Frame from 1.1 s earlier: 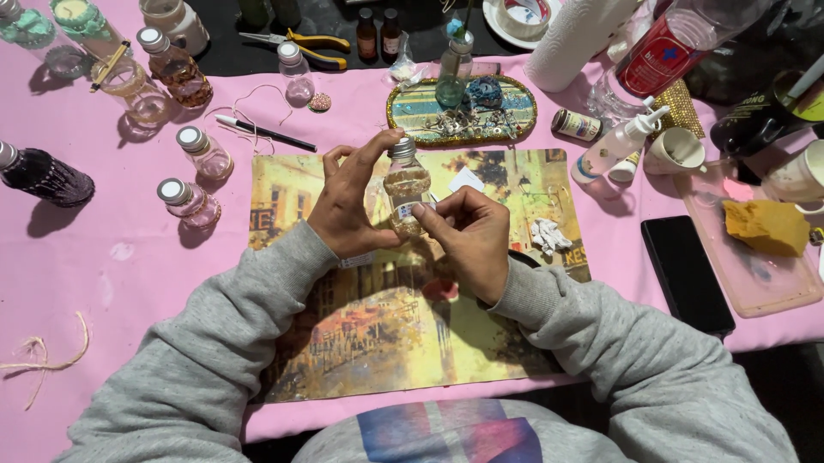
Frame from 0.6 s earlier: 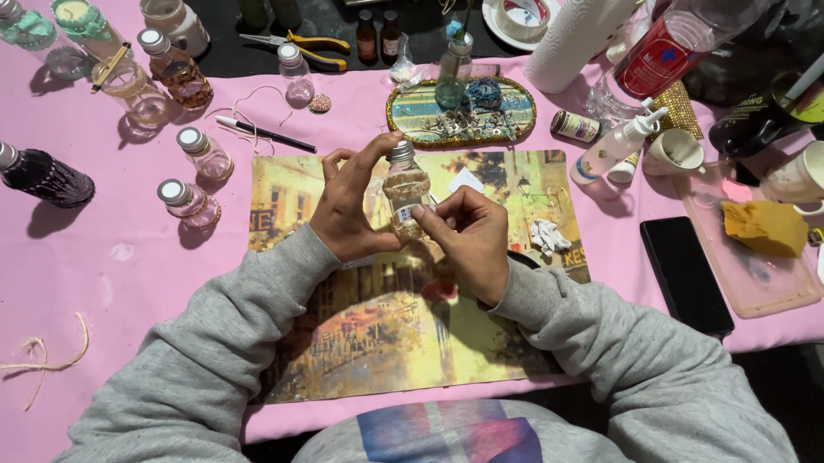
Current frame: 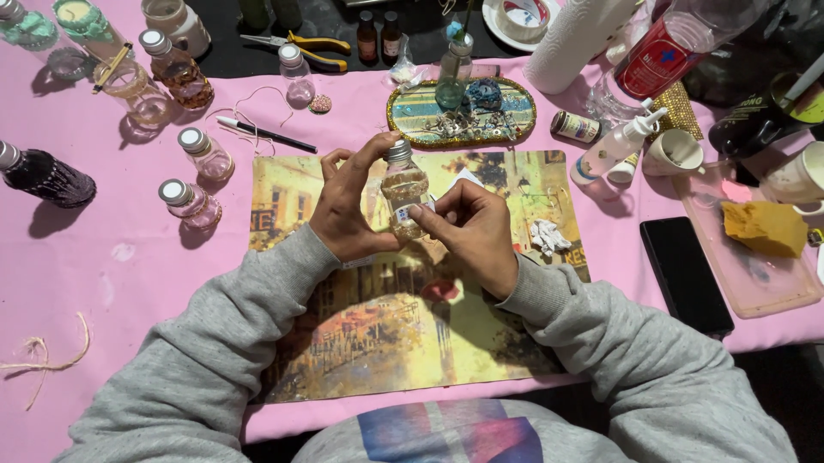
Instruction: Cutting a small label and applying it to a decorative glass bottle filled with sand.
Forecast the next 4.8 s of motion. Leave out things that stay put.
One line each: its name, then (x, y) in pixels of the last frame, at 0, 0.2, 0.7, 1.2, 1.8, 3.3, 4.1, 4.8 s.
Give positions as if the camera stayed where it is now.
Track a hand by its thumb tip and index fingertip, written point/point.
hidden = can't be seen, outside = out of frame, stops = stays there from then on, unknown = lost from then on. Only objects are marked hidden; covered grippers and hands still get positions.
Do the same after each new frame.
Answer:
glass bottle with silver cap, beige braided bands and label: (406, 193) (407, 194) (406, 196) (418, 200) (416, 205) (418, 203) (422, 212) (423, 213)
left hand: (404, 239)/(388, 138) (406, 241)/(389, 139) (413, 244)/(388, 139) (430, 256)/(398, 146) (414, 260)/(408, 144) (417, 255)/(403, 142) (415, 261)/(403, 159) (421, 256)/(406, 165)
right hand: (416, 214)/(436, 217) (425, 208)/(448, 208) (436, 191)/(428, 198) (409, 226)/(430, 206) (431, 216)/(403, 197) (439, 214)/(398, 213) (430, 244)/(397, 214) (424, 248)/(396, 207)

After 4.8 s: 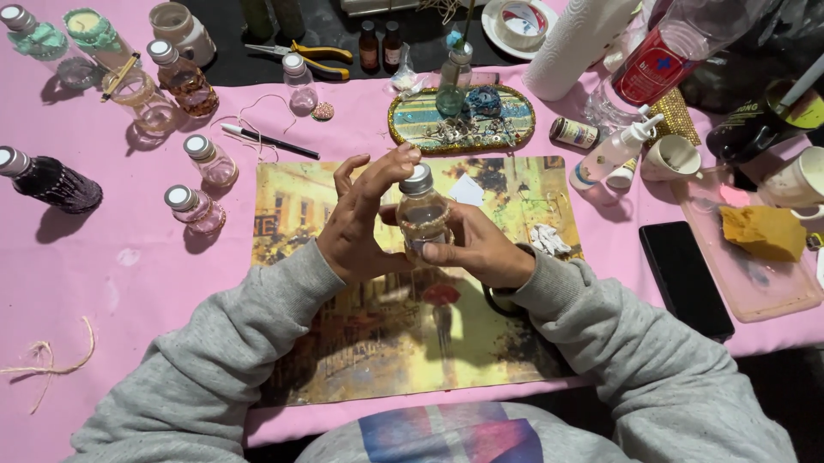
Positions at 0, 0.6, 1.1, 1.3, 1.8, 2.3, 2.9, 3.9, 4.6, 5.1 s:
glass bottle with silver cap, beige braided bands and label: (424, 219) (439, 198) (410, 204) (416, 200) (424, 221) (436, 239) (435, 236) (416, 203) (204, 98) (130, 122)
left hand: (422, 262)/(407, 172) (430, 276)/(407, 162) (416, 250)/(384, 143) (423, 248)/(395, 143) (429, 274)/(417, 165) (438, 301)/(428, 179) (431, 293)/(426, 177) (429, 256)/(391, 151) (199, 78)/(186, 40) unknown
right hand: (425, 253)/(397, 213) (415, 224)/(425, 198) (435, 232)/(395, 210) (426, 236)/(402, 195) (444, 241)/(399, 213) (465, 254)/(403, 227) (461, 247)/(401, 230) (436, 245)/(401, 217) (419, 244)/(400, 195) (420, 248)/(403, 211)

